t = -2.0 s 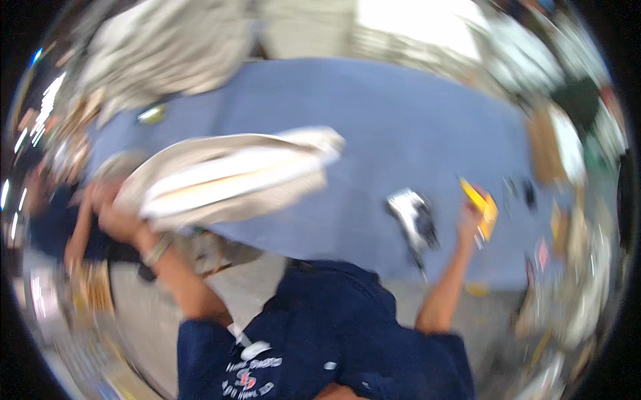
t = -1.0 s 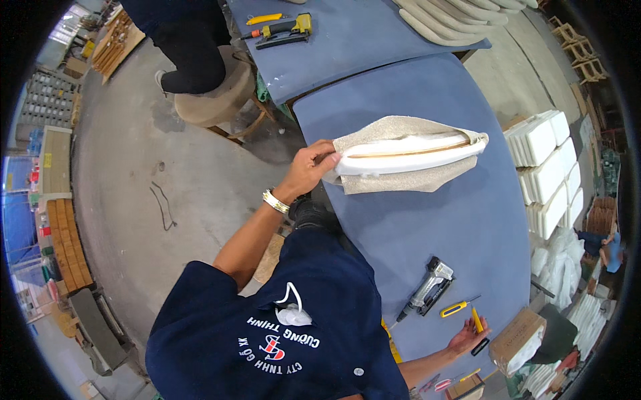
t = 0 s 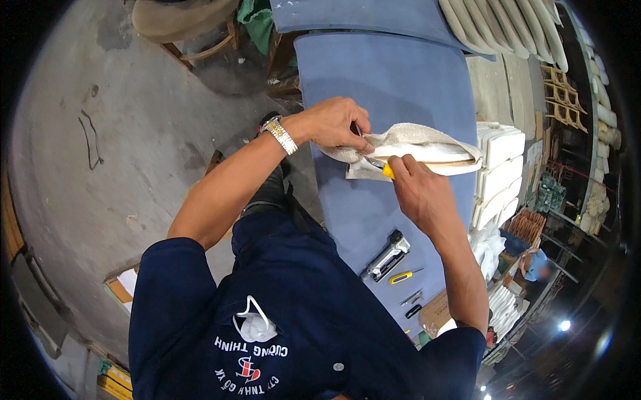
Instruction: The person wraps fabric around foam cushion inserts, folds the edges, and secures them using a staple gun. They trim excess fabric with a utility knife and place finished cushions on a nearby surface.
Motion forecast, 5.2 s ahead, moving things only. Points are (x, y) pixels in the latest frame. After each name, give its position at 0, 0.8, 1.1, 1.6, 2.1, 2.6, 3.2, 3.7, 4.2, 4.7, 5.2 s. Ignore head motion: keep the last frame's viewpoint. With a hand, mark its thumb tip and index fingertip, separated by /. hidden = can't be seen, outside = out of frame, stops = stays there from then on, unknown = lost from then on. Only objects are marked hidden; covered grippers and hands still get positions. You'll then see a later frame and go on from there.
yellow utility knife: (389, 171) (374, 169) (374, 166) (400, 163) (365, 146) (406, 149) (402, 146) (400, 159) (386, 160) (392, 161) (398, 155)
left hand: (368, 152)/(362, 143) (367, 153)/(364, 144) (363, 150)/(350, 147) (365, 137)/(350, 142) (359, 129)/(354, 136) (361, 142)/(366, 128) (349, 158)/(357, 150) (347, 167)/(352, 162) (351, 169)/(352, 165) (345, 161)/(345, 158) (353, 160)/(354, 146)
right hand: (397, 180)/(397, 169) (384, 177)/(387, 170) (385, 173)/(386, 166) (397, 170)/(397, 158) (366, 154)/(368, 137) (390, 142)/(398, 137) (389, 146)/(389, 148) (394, 168)/(396, 158) (386, 171)/(389, 161) (393, 172)/(390, 161) (392, 165)/(398, 158)

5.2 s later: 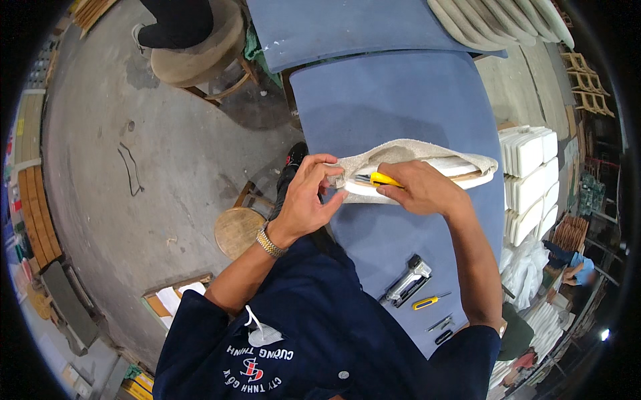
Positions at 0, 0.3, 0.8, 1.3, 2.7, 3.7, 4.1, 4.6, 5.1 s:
beige fabric-covered foam cushion: (413, 163) (414, 163) (410, 167) (414, 157) (401, 188) stops
yellow utility knife: (383, 180) (380, 183) (368, 185) (382, 176) (434, 272) (434, 272) (434, 272) (434, 274) (459, 285)
silver pneumatic staple gun: (408, 282) (408, 282) (408, 282) (408, 282) (408, 282) (408, 282) (408, 282) (415, 286) (429, 295)
left hand: (341, 189)/(340, 176) (340, 191)/(335, 187) (335, 191)/(329, 190) (319, 152)/(318, 153) (349, 186)/(349, 184) (450, 366)/(458, 357) (459, 371)/(465, 363) (442, 279)/(452, 268) (367, 145)/(356, 130)
right hand: (381, 190)/(389, 182) (379, 193)/(385, 183) (371, 194)/(369, 185) (379, 186)/(379, 173) (361, 224)/(371, 216) (330, 307)/(332, 307) (387, 292)/(397, 290) (405, 271)/(418, 269) (445, 227)/(441, 227)

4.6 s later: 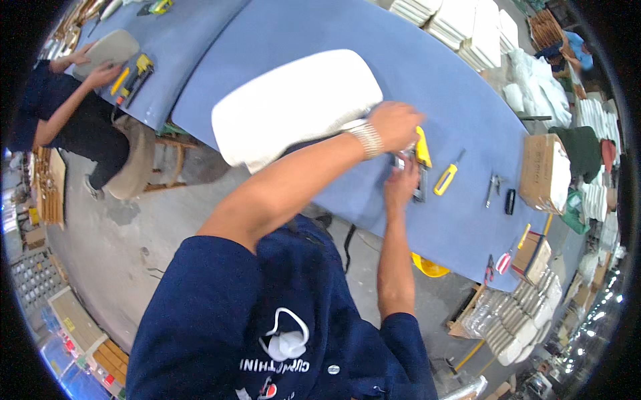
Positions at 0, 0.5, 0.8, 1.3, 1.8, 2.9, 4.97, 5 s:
beige fabric-covered foam cushion: (295, 105) (294, 107) (301, 84) (331, 112) (360, 118) (314, 34) (275, 92) (284, 93)
yellow utility knife: (422, 147) (462, 137) stops
silver pneumatic staple gun: (409, 172) (432, 172) stops
left hand: (416, 137)/(416, 120) (251, 107)/(242, 108) (250, 121)/(240, 91) (323, 159)/(318, 117) (388, 103)/(381, 96) outside (191, 166)/(171, 145) (197, 167)/(179, 153)
right hand: (395, 169)/(403, 155) (388, 101)/(391, 106) (422, 102)/(404, 96) (407, 104)/(392, 107) (416, 94)/(388, 91) (294, 56)/(323, 11) (192, 144)/(206, 141) (197, 157)/(209, 151)

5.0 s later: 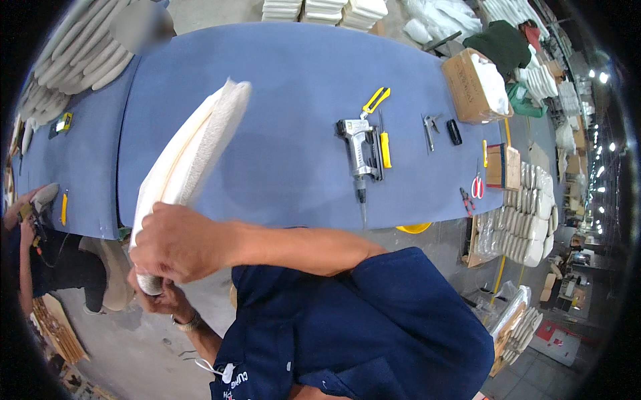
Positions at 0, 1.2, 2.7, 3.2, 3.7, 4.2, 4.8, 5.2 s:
beige fabric-covered foam cushion: (188, 172) (261, 160) (218, 191) (218, 187) (214, 190) (214, 196) (209, 190) (216, 173)
yellow utility knife: (376, 101) (367, 74) (226, 200) (200, 197) (195, 200) (193, 204) (193, 183) (200, 165)
left hand: (161, 271)/(142, 265) (230, 240)/(215, 230) (205, 218)/(215, 225) (199, 212)/(206, 213) (201, 216)/(207, 216) (202, 218)/(206, 219) (198, 209)/(202, 218) (182, 217)/(186, 216)
right hand: (154, 276)/(160, 265) (358, 71)/(362, 71) (211, 207)/(210, 200) (202, 206)/(203, 192) (203, 204)/(199, 191) (201, 205)/(198, 193) (198, 186)/(198, 174) (200, 175)/(204, 163)

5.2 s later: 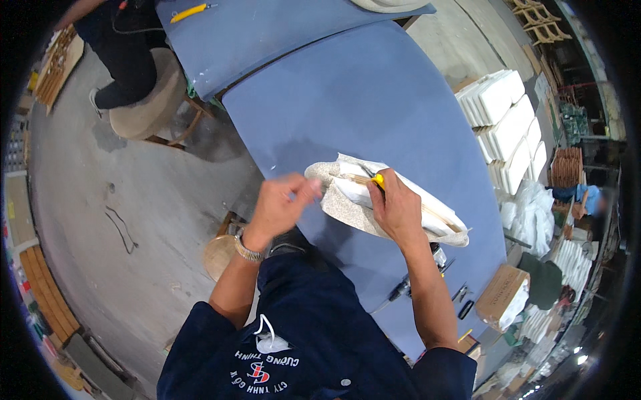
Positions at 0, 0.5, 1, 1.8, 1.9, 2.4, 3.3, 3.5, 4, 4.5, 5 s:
beige fabric-covered foam cushion: (381, 200) (397, 209) (392, 209) (392, 204) (393, 204) (393, 196) (386, 191) (390, 193) (381, 198) (387, 194) (396, 193)
yellow utility knife: (379, 180) (394, 185) (354, 213) (344, 213) (343, 211) (345, 208) (389, 227) (365, 202) (355, 213) (350, 213) (337, 202)
left hand: (319, 188)/(317, 188) (332, 170)/(334, 169) (341, 178)/(345, 182) (344, 175)/(348, 181) (345, 173)/(349, 180) (322, 198)/(350, 166) (329, 200)/(353, 167) (328, 203)/(354, 170) (323, 214)/(348, 176) (323, 197)/(339, 174) (317, 184)/(332, 163)
right hand: (369, 184)/(380, 181) (385, 180)/(391, 176) (356, 219)/(362, 211) (352, 217)/(357, 210) (352, 215)/(358, 208) (356, 212)/(363, 200) (380, 225)/(384, 217) (346, 194)/(360, 196) (342, 193)/(344, 212) (348, 188)/(339, 197) (335, 183)/(328, 190)

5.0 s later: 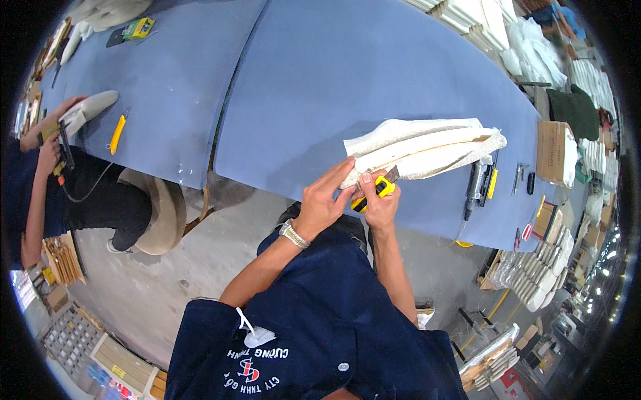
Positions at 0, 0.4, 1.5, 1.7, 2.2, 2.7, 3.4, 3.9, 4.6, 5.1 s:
beige fabric-covered foam cushion: (421, 150) (421, 155) (421, 163) (419, 163) (419, 171) (414, 174) (422, 168) (420, 172) (427, 163) (419, 176)
yellow utility knife: (378, 190) (378, 197) (492, 199) stops
silver pneumatic staple gun: (479, 184) (479, 184) (477, 187) (487, 196) (395, 230) (390, 224) (387, 228) (382, 233) (414, 248) (457, 215)
left hand: (352, 188)/(351, 161) (356, 183)/(349, 161) (348, 184)/(337, 160) (359, 192)/(346, 164) (368, 205)/(360, 171) (365, 213)/(365, 174) (359, 199)/(368, 165) (355, 202)/(367, 167) (362, 193)/(359, 154) (357, 212)/(348, 174)
right hand: (365, 175)/(363, 184) (365, 184)/(363, 191) (469, 179)/(483, 170) (486, 191)/(490, 187) (380, 251)/(391, 238) (381, 253)/(390, 233) (371, 241)/(382, 226) (367, 244)/(375, 231) (397, 253)/(409, 241) (477, 198)/(475, 192)

